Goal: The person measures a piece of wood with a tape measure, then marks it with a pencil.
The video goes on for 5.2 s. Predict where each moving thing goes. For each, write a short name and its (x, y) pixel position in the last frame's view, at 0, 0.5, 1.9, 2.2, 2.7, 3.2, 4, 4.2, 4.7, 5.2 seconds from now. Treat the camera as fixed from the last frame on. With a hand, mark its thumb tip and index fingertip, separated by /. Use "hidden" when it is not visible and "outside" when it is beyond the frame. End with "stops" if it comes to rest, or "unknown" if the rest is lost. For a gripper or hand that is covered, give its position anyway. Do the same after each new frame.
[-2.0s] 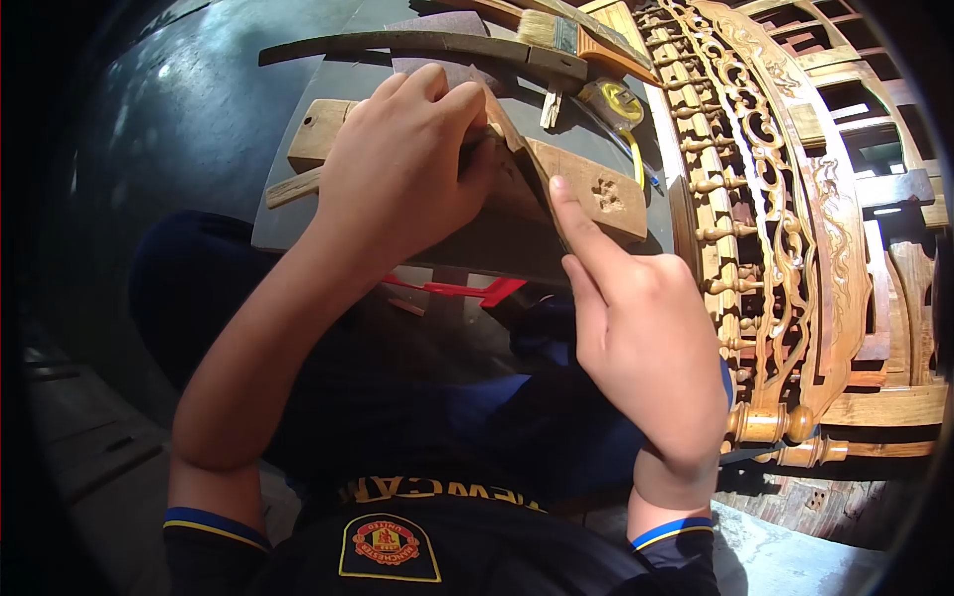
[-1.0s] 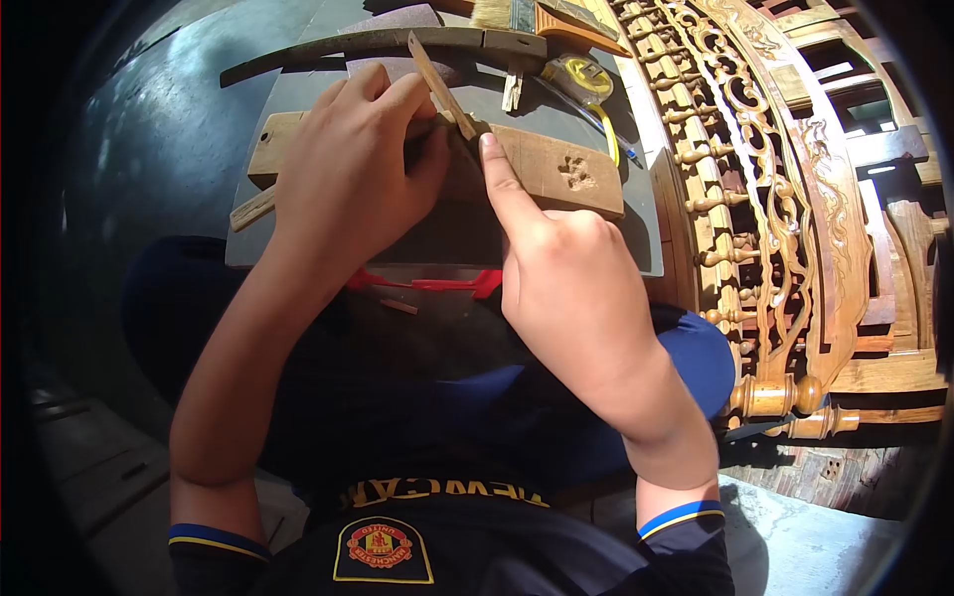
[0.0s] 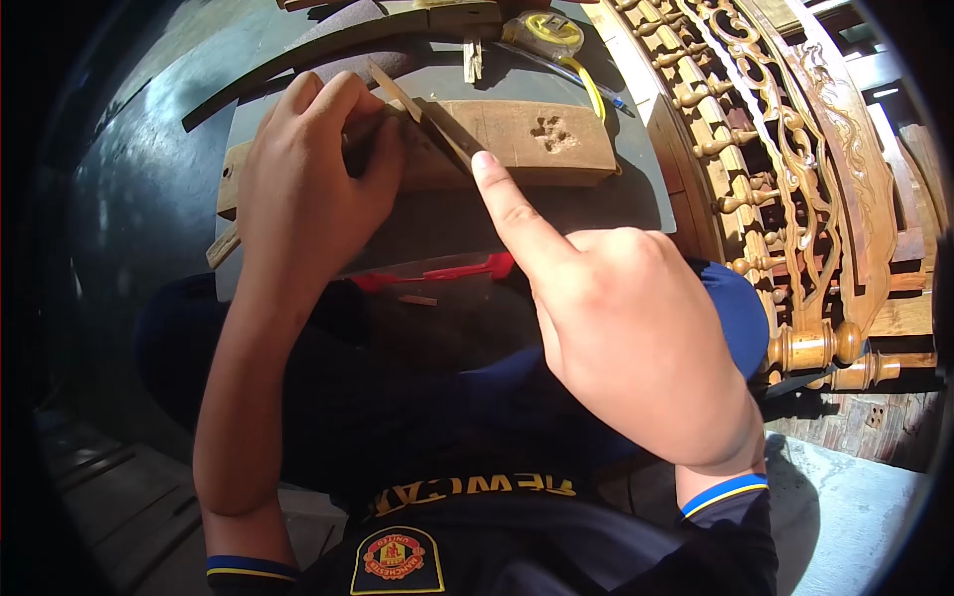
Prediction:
flat metal file: (480, 185) (452, 137) (473, 156) (518, 197) (509, 184) (482, 154) (486, 151) (522, 195) (496, 159) (480, 143)
small wooden stick: (228, 243) (241, 239) (244, 240) (243, 240) (242, 233) (256, 225) (260, 232) stops
left hand: (387, 127)/(363, 119) (408, 131)/(389, 119) (413, 128)/(395, 116) (404, 122)/(386, 110) (403, 129)/(386, 114) (429, 136)/(410, 122) (430, 128)/(411, 113) (420, 126)/(398, 113) (428, 131)/(409, 117) (439, 127)/(419, 112)
right hand: (550, 282)/(503, 172) (513, 218)/(483, 126) (525, 216)/(470, 138) (572, 260)/(509, 166) (550, 238)/(504, 161) (520, 202)/(480, 134) (523, 195)/(485, 128) (556, 252)/(517, 178) (540, 221)/(506, 156) (519, 183)/(476, 114)

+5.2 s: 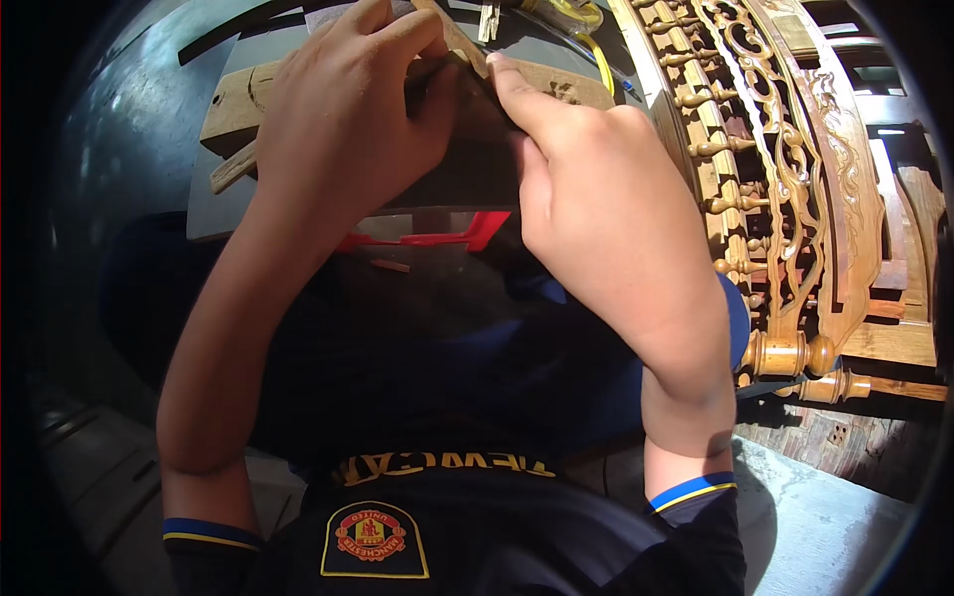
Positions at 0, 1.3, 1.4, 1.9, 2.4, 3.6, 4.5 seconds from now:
flat metal file: (495, 92) (545, 161) (532, 134) (530, 137) (538, 150) (551, 166) (507, 111)
left hand: (452, 72)/(434, 54) (435, 62)/(418, 47) stops
right hand: (529, 138)/(496, 63) (598, 293)/(607, 259) (581, 265)/(591, 236) (594, 288)/(579, 176) (608, 298)/(578, 195) (623, 318)/(600, 220) (564, 234)/(528, 133)

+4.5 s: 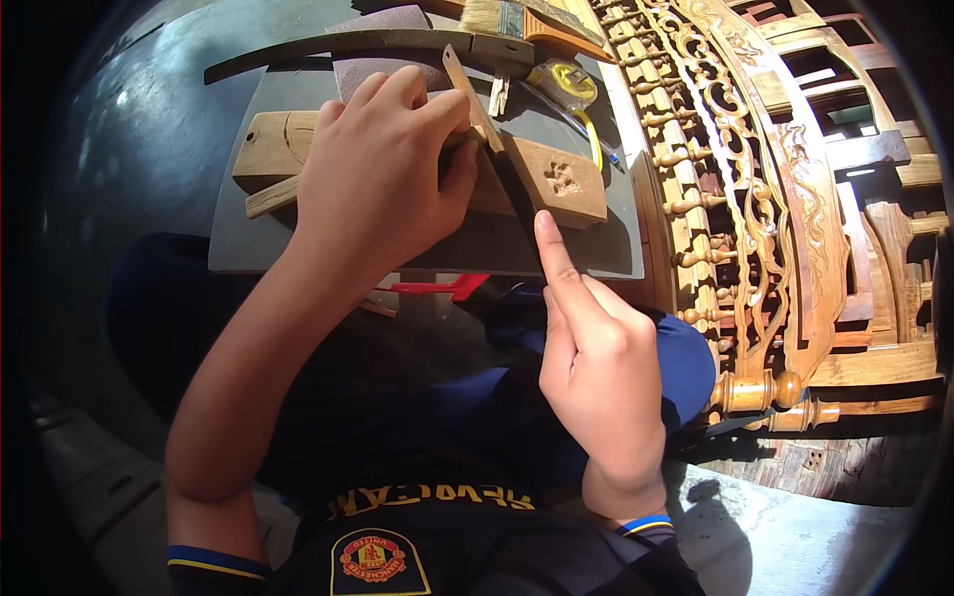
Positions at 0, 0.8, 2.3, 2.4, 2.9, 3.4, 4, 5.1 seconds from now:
flat metal file: (520, 194) (542, 235) (504, 178) (525, 222) (512, 188) (536, 230) (515, 187) (518, 185)
right hand: (559, 298)/(538, 216) (580, 356)/(563, 281) (543, 267)/(517, 187) (568, 335)/(549, 253) (552, 282)/(525, 198) (584, 347)/(571, 265) (550, 289)/(533, 206) (553, 300)/(537, 199)

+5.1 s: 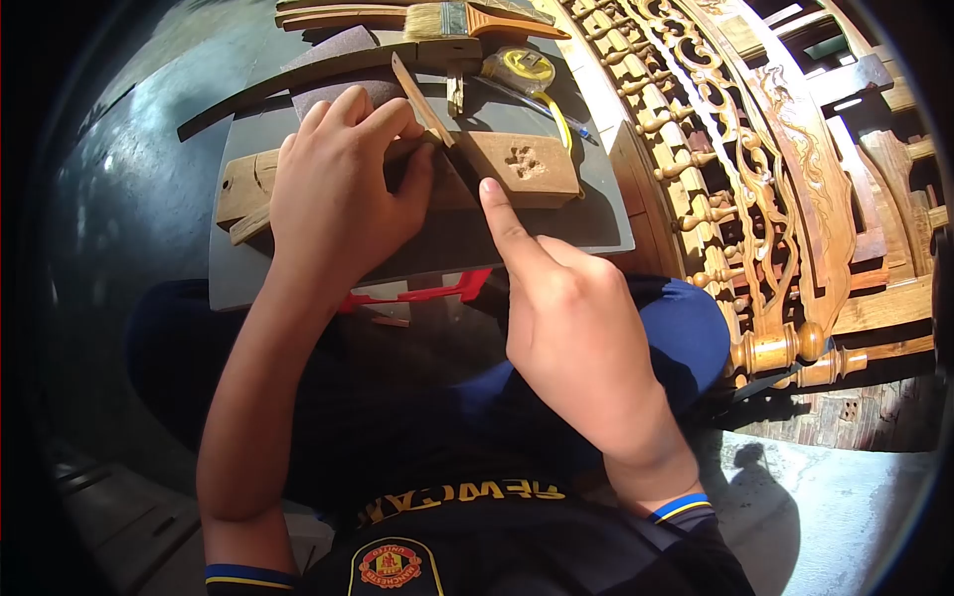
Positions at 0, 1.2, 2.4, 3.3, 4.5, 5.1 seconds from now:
flat metal file: (471, 179) (483, 198) (444, 56) (478, 100) hidden hidden
small wooden stick: (256, 222) (257, 221) (416, 279) (672, 111) (617, 79) (620, 60)
long wooden block with drilled holes: (435, 171) (435, 171) (435, 171) (435, 171) (420, 131) (419, 119)
left hand: (413, 154)/(401, 143) (414, 149)/(399, 138) (472, 387)/(409, 249) (378, 114)/(387, 96) (281, 172)/(280, 94) (282, 153)/(309, 81)
right hand: (530, 286)/(492, 189) (539, 275)/(498, 198) (549, 156)/(518, 103) (594, 133)/(586, 123) (561, 145)/(589, 111) (575, 133)/(607, 130)

